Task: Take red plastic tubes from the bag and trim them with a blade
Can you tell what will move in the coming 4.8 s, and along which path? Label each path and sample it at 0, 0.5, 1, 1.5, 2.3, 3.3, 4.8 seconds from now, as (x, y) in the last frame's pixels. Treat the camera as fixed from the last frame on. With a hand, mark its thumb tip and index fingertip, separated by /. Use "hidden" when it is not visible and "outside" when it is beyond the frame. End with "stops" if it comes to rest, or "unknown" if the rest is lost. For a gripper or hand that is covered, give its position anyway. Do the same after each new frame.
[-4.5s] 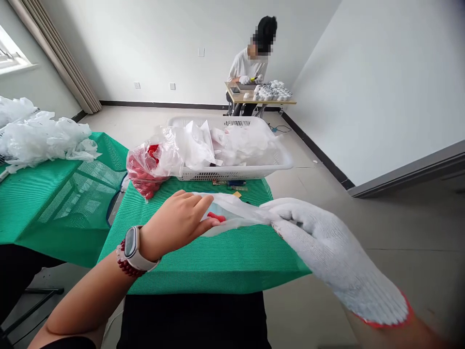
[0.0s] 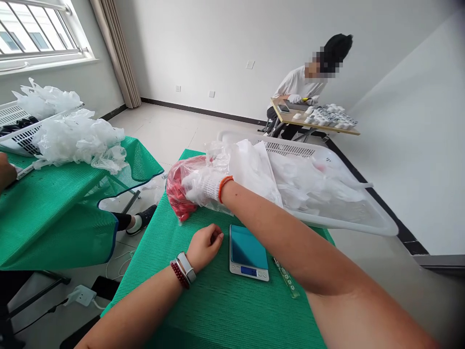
red plastic elbow tube: hidden (232, 163) (248, 241) (252, 245) (252, 245) (252, 245) (242, 247)
clear greenish lighter: (286, 278) (286, 278) hidden hidden hidden (291, 276) (295, 265)
left hand: (222, 234)/(222, 238) (221, 233)/(219, 238) (223, 232)/(220, 237) (221, 229)/(219, 232) (223, 233)/(222, 233) (231, 236)/(231, 236) (247, 252)/(245, 248)

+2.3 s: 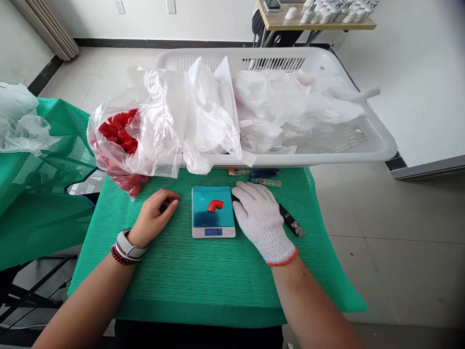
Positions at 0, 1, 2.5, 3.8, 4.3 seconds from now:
red plastic elbow tube: (215, 205) (215, 205) (197, 212) (211, 224) (213, 226)
clear greenish lighter: hidden (256, 232) (256, 239) (233, 241) (230, 248)
left hand: (177, 201)/(179, 200) (182, 203)/(185, 203) (199, 217)/(197, 213) (213, 232)/(210, 226) (215, 234)/(212, 227)
right hand: (236, 199)/(232, 190) (256, 199)/(246, 193) (249, 227)/(247, 217) (242, 219)/(233, 229) (243, 221)/(231, 230)

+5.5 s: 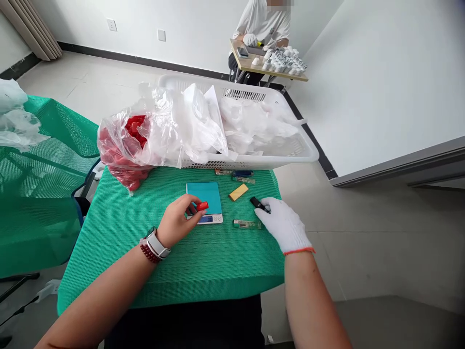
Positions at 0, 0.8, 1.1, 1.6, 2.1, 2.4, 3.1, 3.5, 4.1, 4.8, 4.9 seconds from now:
red plastic elbow tube: (202, 207) (199, 205) (202, 207) (202, 206) (202, 206) (202, 206) (208, 212) stops
black utility knife: (260, 206) (235, 200) (225, 205) (229, 205) (230, 206) (232, 205) (228, 212) (221, 216) stops
left hand: (204, 210)/(201, 207) (201, 209)/(198, 204) (204, 211)/(202, 206) (204, 210)/(201, 205) (204, 210)/(201, 204) (204, 209)/(202, 204) (209, 216)/(210, 209) (206, 215)/(211, 207) (208, 217)/(212, 208) stops
right hand: (258, 209)/(260, 204) (236, 189)/(229, 199) (227, 198)/(220, 208) (231, 197)/(222, 207) (229, 200)/(223, 207) (237, 194)/(223, 207) (225, 203)/(220, 212) (223, 206)/(212, 216) stops

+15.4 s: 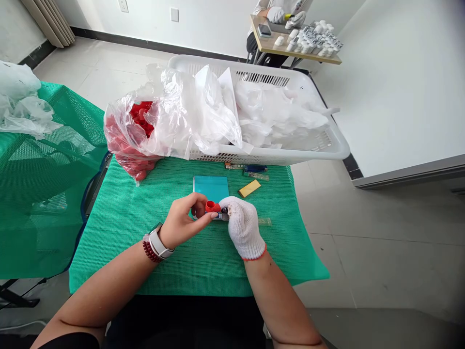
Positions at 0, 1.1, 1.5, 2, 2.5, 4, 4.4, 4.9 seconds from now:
red plastic elbow tube: (212, 207) (214, 213) (211, 203) (211, 204) (210, 204) (213, 206) (209, 201) (206, 199)
black utility knife: (225, 210) (227, 212) (223, 210) (223, 211) (224, 212) (230, 209) (266, 190) (263, 192)
left hand: (216, 213)/(209, 208) (218, 218)/(213, 212) (213, 208)/(213, 201) (213, 208)/(209, 205) (215, 210)/(208, 207) (216, 212)/(212, 206) (213, 205)/(207, 203) (210, 202)/(205, 200)
right hand: (228, 203)/(217, 211) (234, 202)/(221, 211) (230, 203)/(218, 210) (229, 203)/(217, 211) (231, 204)/(218, 210) (238, 200)/(224, 207) (275, 189)/(262, 183) (265, 197)/(266, 186)

